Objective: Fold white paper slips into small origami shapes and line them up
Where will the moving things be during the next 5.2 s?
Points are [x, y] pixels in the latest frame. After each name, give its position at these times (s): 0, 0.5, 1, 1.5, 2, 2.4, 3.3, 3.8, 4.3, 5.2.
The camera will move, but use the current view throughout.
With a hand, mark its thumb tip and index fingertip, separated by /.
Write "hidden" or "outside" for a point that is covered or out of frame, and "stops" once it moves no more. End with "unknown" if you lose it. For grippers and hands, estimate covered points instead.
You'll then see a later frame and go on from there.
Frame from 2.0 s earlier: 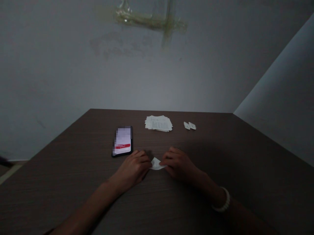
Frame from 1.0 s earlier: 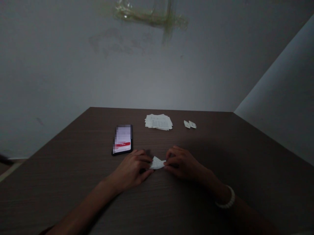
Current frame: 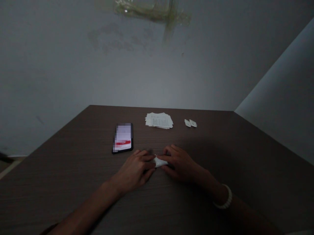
left hand: [153, 169]/[156, 171] [152, 169]/[154, 169] [151, 169]/[149, 173] [153, 165]/[149, 170] [153, 165]/[149, 166] [153, 165]/[149, 165] [152, 164]/[148, 166] [150, 164]/[147, 165] stops
right hand: [164, 168]/[158, 159] [164, 167]/[163, 165] [164, 168]/[165, 168] [162, 166]/[164, 166] [161, 164]/[163, 164] [160, 164]/[163, 163] [161, 165]/[162, 161] [163, 166]/[157, 170] [167, 168]/[162, 170] [171, 170]/[167, 171]

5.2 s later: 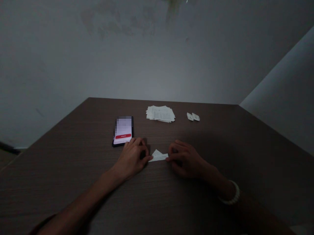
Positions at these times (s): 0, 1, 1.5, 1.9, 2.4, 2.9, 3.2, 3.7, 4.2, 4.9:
white folded paper slip: [158, 156] [157, 156] [156, 153] [157, 150] [156, 150] [157, 150] [156, 148] [157, 149] stops
left hand: [151, 157]/[147, 157] [151, 155]/[147, 155] [147, 149]/[147, 149] [148, 159]/[156, 156] [146, 157]/[153, 153] [143, 154]/[150, 148] [145, 158]/[149, 155] [150, 154]/[152, 152] stops
right hand: [173, 163]/[169, 164] [169, 168]/[164, 166] [168, 169]/[158, 162] [167, 168]/[158, 160] [168, 168]/[159, 160] [167, 167]/[159, 160] [163, 159]/[161, 156] [164, 158]/[162, 156] [165, 160]/[155, 156] [165, 156]/[164, 149]

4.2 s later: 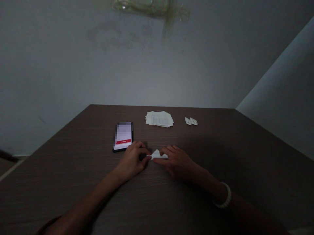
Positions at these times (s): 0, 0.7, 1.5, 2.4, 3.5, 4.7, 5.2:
left hand: [150, 157]/[150, 157] [150, 157]/[150, 157] [150, 158]/[151, 161] [152, 161]/[153, 165] [152, 160]/[154, 163] [148, 158]/[151, 159] [146, 159]/[152, 159]
right hand: [165, 165]/[155, 161] [164, 161]/[163, 154] [167, 156]/[162, 152] [163, 163]/[162, 163] [162, 167]/[160, 168] [161, 168]/[160, 168] [163, 168]/[155, 166]

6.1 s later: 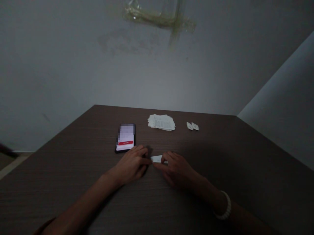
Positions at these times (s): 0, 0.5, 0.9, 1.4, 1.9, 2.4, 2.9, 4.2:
left hand: [145, 166]/[149, 169] [147, 167]/[150, 168] [148, 166]/[153, 166] [154, 169]/[156, 170] [155, 168]/[155, 164] [153, 166]/[158, 164] [158, 169]/[160, 172] [153, 168]/[159, 171]
right hand: [165, 171]/[156, 167] [164, 170]/[158, 169] [171, 158]/[170, 157] [170, 158]/[169, 158] [171, 162]/[166, 161] [168, 164]/[166, 166] [166, 166]/[164, 168] [165, 167]/[165, 168]

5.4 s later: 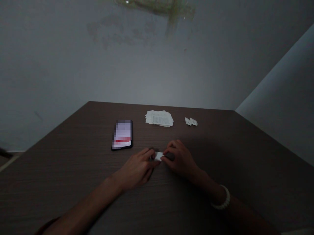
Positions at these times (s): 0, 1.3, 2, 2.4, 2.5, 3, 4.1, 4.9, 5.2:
left hand: [152, 167]/[162, 165] [152, 168]/[162, 166] [152, 168]/[161, 166] [152, 168]/[161, 166] [152, 168]/[160, 166] [149, 167]/[161, 164] [150, 156]/[151, 157] [150, 158]/[152, 160] [151, 163]/[152, 162]
right hand: [164, 157]/[165, 156] [167, 163]/[164, 162] [167, 165]/[161, 163] [168, 164]/[165, 163] [168, 164]/[165, 163] [164, 164]/[162, 163] [162, 158]/[161, 156] [160, 158]/[160, 158] [162, 159]/[162, 159]

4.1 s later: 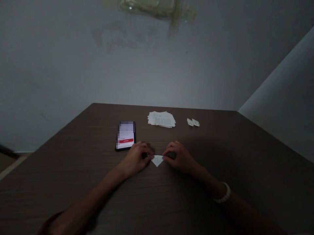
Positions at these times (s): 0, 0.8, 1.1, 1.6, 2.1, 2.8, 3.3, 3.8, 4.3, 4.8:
left hand: [153, 156]/[154, 158] [153, 158]/[155, 160] [154, 163]/[155, 162] [150, 161]/[148, 164] [149, 161]/[145, 165] [151, 160]/[149, 160] [151, 161]/[152, 160] [152, 161]/[154, 158] [154, 158]/[155, 161] [150, 161]/[152, 163]
right hand: [164, 158]/[164, 157] [163, 159]/[163, 158] [165, 160]/[165, 159] [162, 158]/[163, 158] [164, 159]/[157, 158] [163, 161]/[164, 157] [164, 162]/[165, 158] [164, 160]/[165, 160] [164, 159]/[163, 160] [166, 161]/[164, 163]

